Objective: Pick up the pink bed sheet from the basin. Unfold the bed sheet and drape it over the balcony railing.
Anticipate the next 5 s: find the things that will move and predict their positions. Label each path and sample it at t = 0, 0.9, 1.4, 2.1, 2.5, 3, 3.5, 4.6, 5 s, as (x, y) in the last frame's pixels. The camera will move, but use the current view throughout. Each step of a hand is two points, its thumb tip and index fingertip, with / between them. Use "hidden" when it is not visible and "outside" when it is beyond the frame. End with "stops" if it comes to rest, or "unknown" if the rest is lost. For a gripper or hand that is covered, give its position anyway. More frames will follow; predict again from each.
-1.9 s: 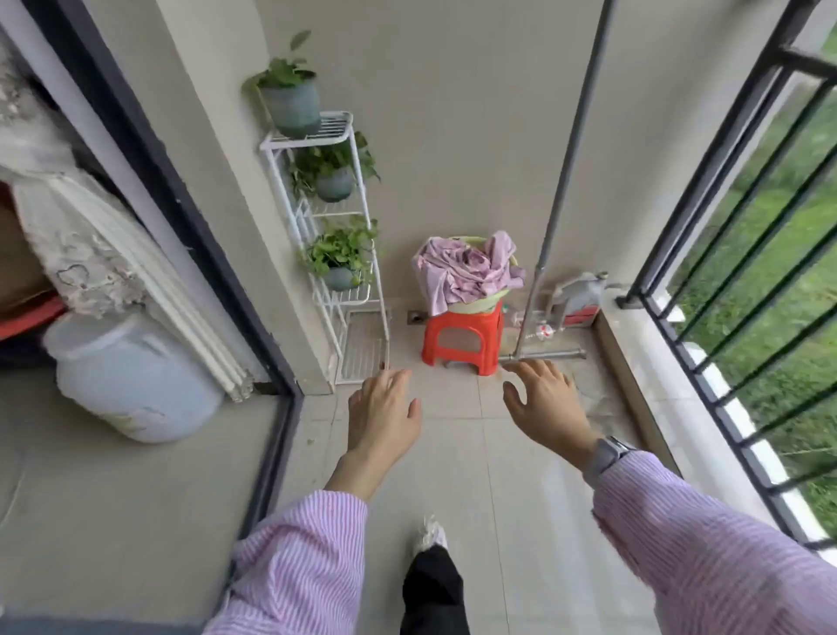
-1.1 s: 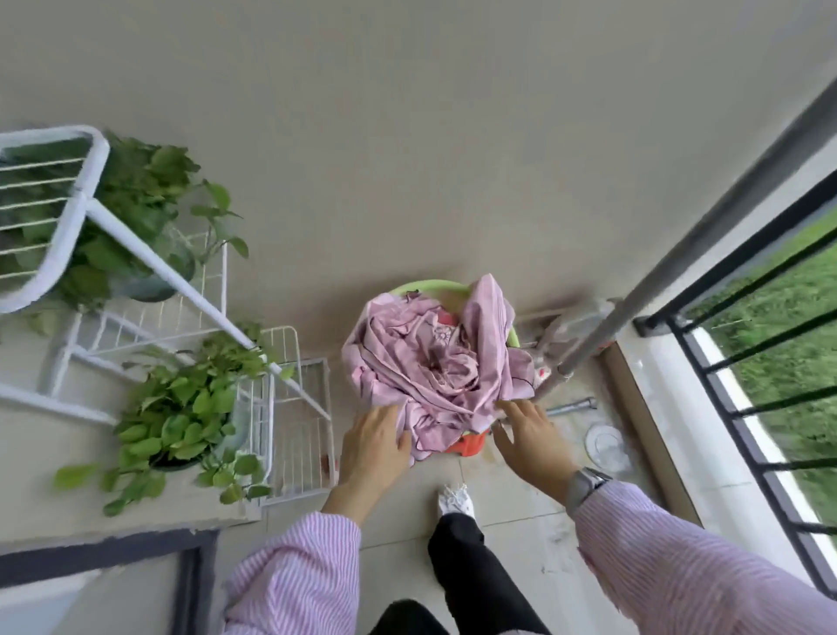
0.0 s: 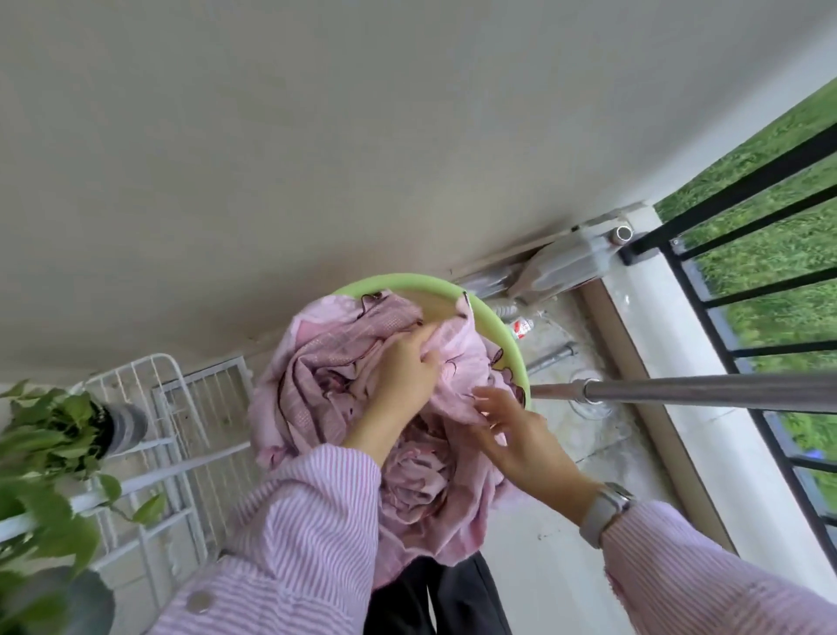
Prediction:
pink floral bed sheet: (399, 426) (396, 425) (448, 415) hidden hidden hidden hidden hidden hidden
left hand: (434, 349)/(438, 312) (336, 478)/(367, 467) (380, 312)/(395, 260) unknown
right hand: (470, 423)/(470, 392) (445, 464)/(430, 415) (531, 283)/(530, 195) unknown

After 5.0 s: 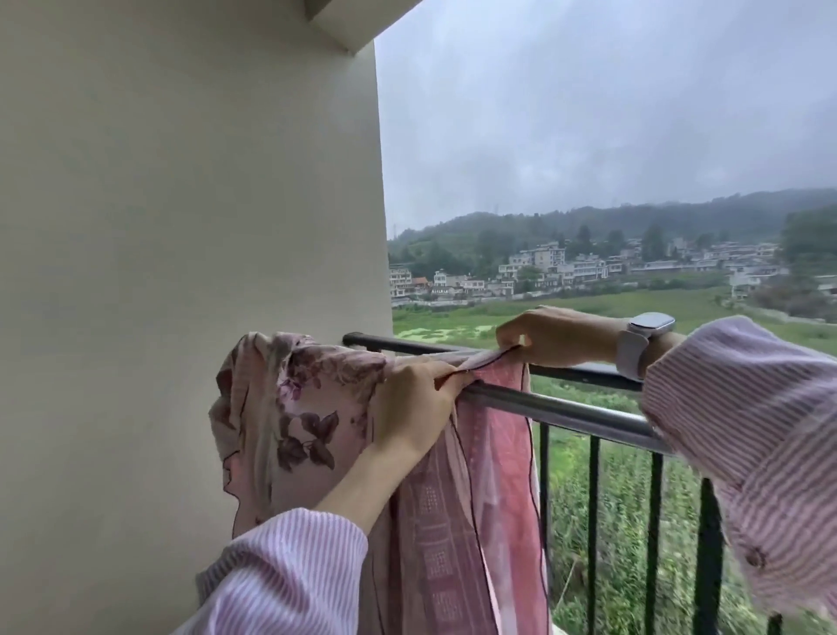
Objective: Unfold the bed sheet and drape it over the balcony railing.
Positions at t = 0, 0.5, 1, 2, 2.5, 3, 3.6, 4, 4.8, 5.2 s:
pink floral bed sheet: (392, 478) (455, 517) (721, 629) outside hidden hidden outside (303, 527) (276, 405) (261, 385)
left hand: (470, 370)/(467, 364) (743, 390)/(736, 383) outside unknown
right hand: (494, 355)/(509, 354) (782, 333)/(755, 337) outside unknown

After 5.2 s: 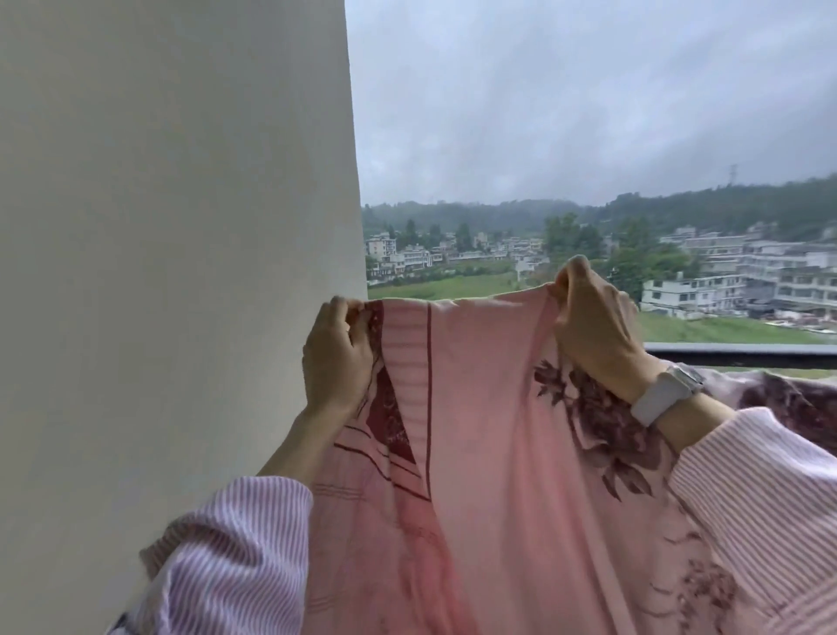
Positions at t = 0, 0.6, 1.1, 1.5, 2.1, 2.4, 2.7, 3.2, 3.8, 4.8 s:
pink floral bed sheet: (523, 478) (745, 547) outside outside outside outside outside outside (623, 551) (612, 602)
left hand: (361, 309)/(360, 310) (688, 351)/(653, 348) outside outside outside outside outside (817, 420)/(801, 372) (378, 488)/(311, 477) outside
right hand: (569, 295)/(562, 287) (786, 407)/(765, 373) outside outside outside outside outside outside (448, 515)/(468, 441) outside

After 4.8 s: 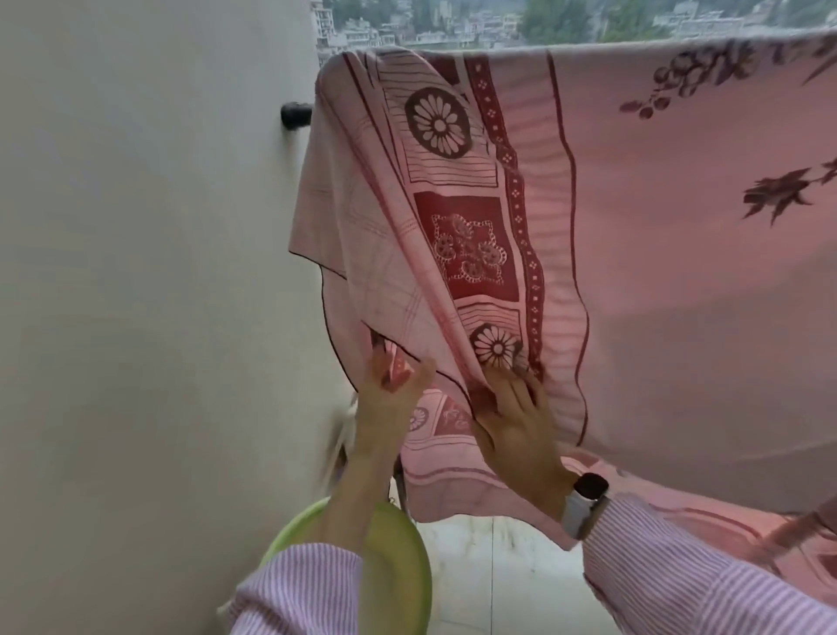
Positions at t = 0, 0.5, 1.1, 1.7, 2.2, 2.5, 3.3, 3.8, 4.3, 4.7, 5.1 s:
pink floral bed sheet: (588, 288) (649, 316) (763, 345) (753, 367) (753, 345) (745, 339) (733, 340) (730, 333) (729, 343) (730, 337) (707, 333)
left hand: (438, 354)/(418, 342) (374, 412)/(390, 411) (463, 459)/(439, 425) (464, 432)/(432, 491) (464, 375)/(404, 359) (594, 434)/(570, 421) (455, 412)/(471, 404) (438, 372)/(453, 370) (435, 341)/(446, 335) (427, 308)/(443, 299) (412, 303)/(429, 284)
right hand: (472, 405)/(469, 390) (564, 450)/(543, 416) (668, 400)/(639, 362) (518, 486)/(507, 443) (590, 402)/(592, 424) (587, 398)/(588, 401) (623, 380)/(614, 359) (652, 397)/(652, 337) (719, 265)/(681, 245) (674, 304)/(672, 277) (639, 313)/(629, 311)

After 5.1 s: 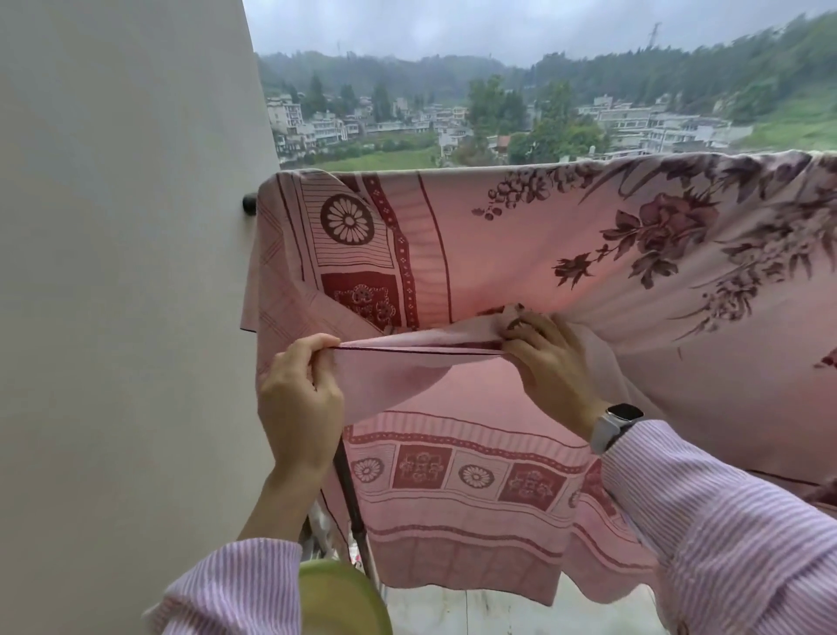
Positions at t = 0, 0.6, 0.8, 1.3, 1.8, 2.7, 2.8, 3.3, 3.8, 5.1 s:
pink floral bed sheet: (543, 360) (603, 368) (610, 373) (603, 365) (584, 378) (593, 368) (594, 373) (647, 327) (718, 262) (478, 332)
left hand: (323, 351)/(337, 336) (528, 359)/(527, 357) (520, 341)/(523, 340) (455, 318)/(460, 309) (427, 289)/(442, 282) (436, 287)/(436, 243) (534, 293)/(555, 253) (683, 167)/(669, 171) outside (304, 299)/(239, 275)
right hand: (511, 351)/(506, 350) (572, 386)/(572, 347) (581, 373)/(595, 329) (685, 207)/(667, 194) (577, 321)/(569, 272) (697, 236)/(678, 245) (689, 229)/(674, 238) (704, 231)/(764, 185) outside (390, 282)/(381, 263)

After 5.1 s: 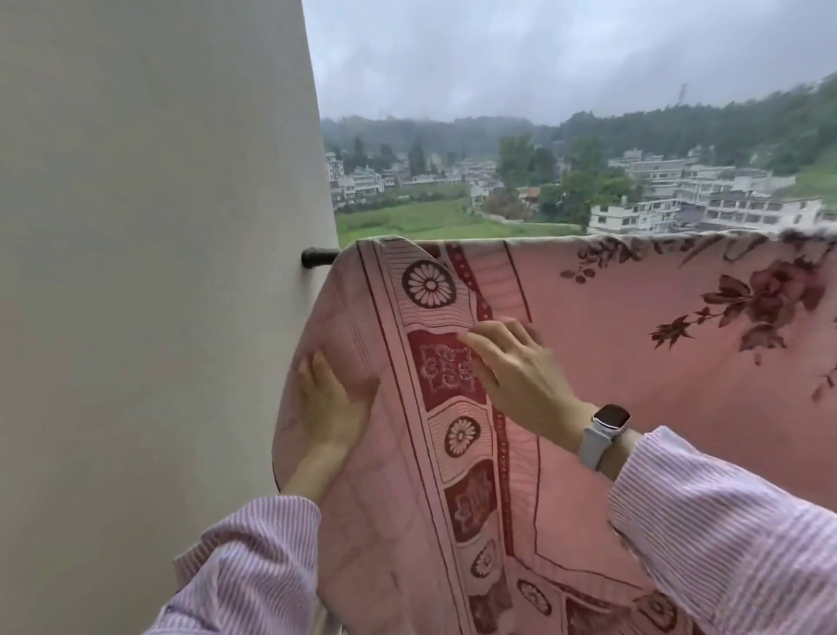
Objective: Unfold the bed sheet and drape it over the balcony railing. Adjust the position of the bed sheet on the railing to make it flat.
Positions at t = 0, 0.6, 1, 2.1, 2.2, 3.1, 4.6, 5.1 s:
pink floral bed sheet: (575, 419) (494, 351) (533, 331) (800, 364) (794, 355) (590, 368) (516, 380) (603, 381)
left hand: (380, 371)/(314, 342) (321, 241)/(325, 256) (436, 208)/(424, 214) (734, 220)/(723, 184) (764, 224)/(744, 200) (355, 267)/(343, 263) (341, 247)/(341, 250) (519, 255)/(508, 240)
right hand: (475, 357)/(464, 336) (446, 239)/(453, 241) (601, 185)/(595, 180) outside/(832, 189) outside (468, 259)/(463, 244) (426, 260)/(413, 246) (595, 257)/(585, 235)

